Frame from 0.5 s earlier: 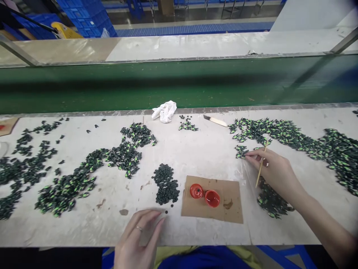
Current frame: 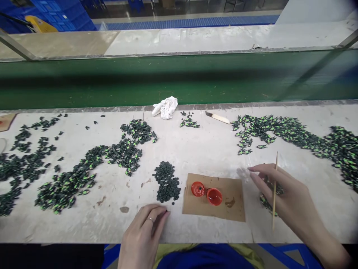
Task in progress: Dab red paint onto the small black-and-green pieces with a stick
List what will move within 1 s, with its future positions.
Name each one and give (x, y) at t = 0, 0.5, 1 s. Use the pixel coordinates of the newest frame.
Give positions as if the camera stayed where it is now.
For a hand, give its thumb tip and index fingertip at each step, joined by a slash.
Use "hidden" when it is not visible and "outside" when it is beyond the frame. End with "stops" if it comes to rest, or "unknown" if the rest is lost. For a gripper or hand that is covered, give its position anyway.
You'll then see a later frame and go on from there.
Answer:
thin wooden stick: (275, 191) (279, 221) (258, 210)
left hand: (164, 216)/(165, 212) (160, 213)/(166, 212) (148, 216)/(163, 207)
right hand: (255, 177)/(251, 175) (253, 196)/(246, 193) (235, 197)/(231, 211)

